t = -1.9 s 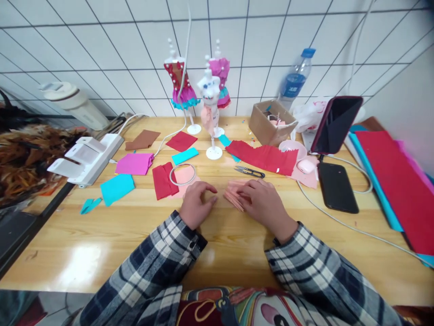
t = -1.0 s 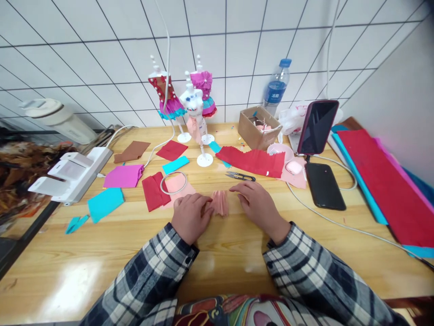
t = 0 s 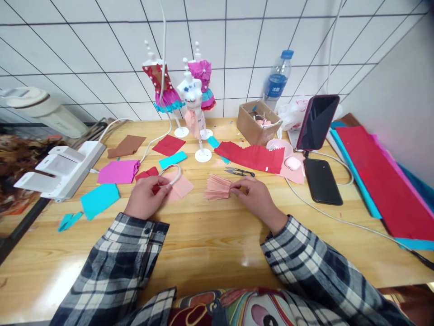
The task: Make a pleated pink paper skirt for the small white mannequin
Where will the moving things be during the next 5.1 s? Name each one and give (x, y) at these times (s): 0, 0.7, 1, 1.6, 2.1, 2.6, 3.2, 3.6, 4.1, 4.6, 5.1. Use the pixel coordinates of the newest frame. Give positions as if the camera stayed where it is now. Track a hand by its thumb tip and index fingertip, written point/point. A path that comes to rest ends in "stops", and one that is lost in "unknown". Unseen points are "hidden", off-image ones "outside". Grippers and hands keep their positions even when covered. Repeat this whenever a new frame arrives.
thin white tape roll: (170, 177) (208, 194) (206, 196) (204, 198) (199, 202) (166, 176) (166, 182) stops
left hand: (169, 184)/(166, 184) (215, 212)/(217, 211) (215, 212)/(218, 210) (212, 212)/(218, 209) (206, 212)/(209, 216) (176, 187)/(179, 188) (219, 203)/(222, 211) (212, 203)/(218, 211) (212, 211)/(218, 213) stops
right hand: (232, 189)/(230, 189) (220, 208)/(218, 197) (220, 207)/(218, 197) (220, 208)/(222, 208) (213, 210)/(210, 213) (217, 204)/(217, 209) (218, 203)/(215, 204) (226, 194)/(226, 178) (221, 208)/(214, 205) (220, 208)/(216, 208) (220, 207)/(215, 209)

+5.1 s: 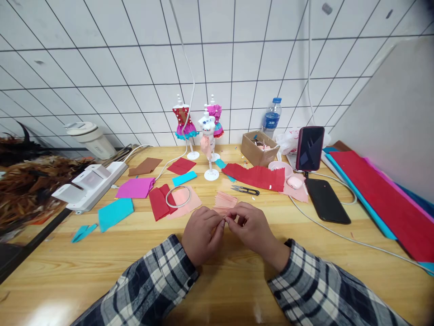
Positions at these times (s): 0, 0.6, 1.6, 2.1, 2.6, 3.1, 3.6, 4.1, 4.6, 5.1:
left hand: (224, 221)/(225, 228) (222, 219)/(222, 227) (222, 224)/(221, 234) (224, 225)/(222, 238) (222, 221)/(224, 230) stops

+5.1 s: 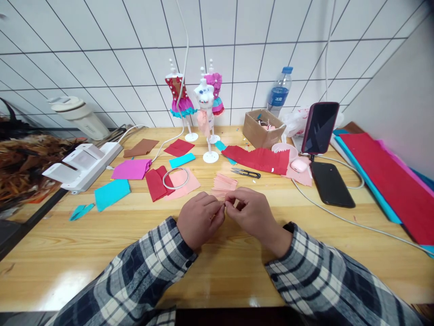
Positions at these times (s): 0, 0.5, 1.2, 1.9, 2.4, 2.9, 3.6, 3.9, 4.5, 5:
left hand: (223, 206)/(221, 215) (222, 205)/(223, 212) (220, 205)/(221, 213) (221, 205)/(224, 212) (220, 207)/(228, 209) (215, 203)/(224, 206) stops
right hand: (230, 204)/(226, 206) (227, 203)/(225, 205) (226, 204)/(222, 204) (225, 205)/(225, 204) (264, 176)/(264, 174) (256, 182)/(252, 185) (273, 172)/(270, 174) (273, 174)/(270, 176) (257, 182)/(255, 186) (275, 109)/(272, 110)

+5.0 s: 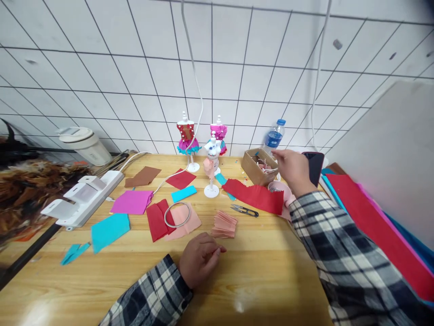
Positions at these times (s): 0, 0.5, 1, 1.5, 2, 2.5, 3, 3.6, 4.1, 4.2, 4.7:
pleated pink paper: (224, 225) (224, 225) (224, 225) (224, 225) (224, 225) (230, 221) (231, 229) stops
left hand: (219, 249)/(226, 254) (219, 248)/(226, 254) (217, 245)/(227, 243) (222, 249)/(228, 251) (221, 245)/(227, 235) (233, 234)/(232, 231) (233, 237)/(236, 237) (235, 236)/(233, 233) stops
right hand: (274, 158)/(271, 157) (267, 162)/(270, 163) (240, 223)/(236, 222) (228, 245)/(224, 245) (244, 237)/(241, 239) (241, 241)/(239, 226) (238, 238)/(236, 232) (237, 238)/(236, 231) (238, 236)/(242, 224) stops

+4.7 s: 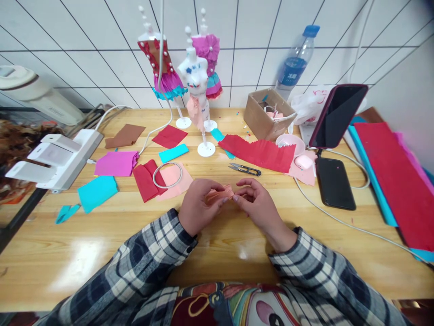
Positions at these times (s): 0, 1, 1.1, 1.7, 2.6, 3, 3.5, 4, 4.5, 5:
pleated pink paper: (226, 192) (228, 194) (228, 196) (227, 205) (228, 208) (227, 211) (231, 204) (264, 189) (266, 177) (262, 179)
small white mannequin: (198, 96) (198, 96) (198, 96) (198, 96) (198, 96) (198, 96) (198, 96) (231, 126) (260, 141) (262, 143)
left hand: (227, 197)/(223, 193) (225, 195)/(227, 195) (227, 197)/(229, 197) (230, 201)/(228, 197) (231, 204)/(229, 201) (230, 202)/(231, 200) (210, 144)/(192, 126) (219, 174)/(218, 191) (230, 190)/(228, 204) (228, 192)/(221, 208)
right hand: (232, 196)/(238, 187) (234, 198)/(234, 189) (234, 198)/(232, 194) (237, 200)/(235, 196) (234, 201)/(230, 198) (234, 200)/(233, 203) (239, 194)/(238, 183) (265, 154)/(269, 155) (269, 150)/(299, 142) (266, 149)/(297, 145)

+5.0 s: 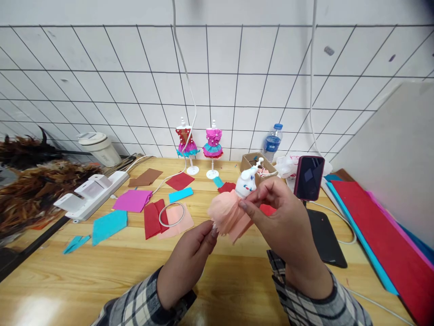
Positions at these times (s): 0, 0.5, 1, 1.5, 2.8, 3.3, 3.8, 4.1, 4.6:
pleated pink paper: (237, 220) (226, 208) (222, 210) (217, 221) (220, 225) (217, 219) (206, 211) (200, 215) (172, 214)
small white mannequin: (237, 198) (222, 188) (217, 188) (212, 199) (216, 200) (216, 196) (196, 194) (192, 200) (161, 193)
left hand: (220, 230)/(215, 246) (216, 227)/(210, 253) (212, 229)/(208, 251) (206, 232)/(204, 244) (216, 237)/(210, 243) (219, 232)/(209, 232) (212, 228)/(207, 222) (214, 228)/(213, 222) (197, 225)/(193, 221)
right hand: (242, 201)/(258, 201) (249, 189)/(254, 178) (232, 197)/(230, 194) (231, 209)/(230, 204) (227, 202)/(230, 201) (224, 202)/(216, 201) (216, 208)/(216, 185) (217, 208)/(216, 214) (218, 225)/(207, 216)

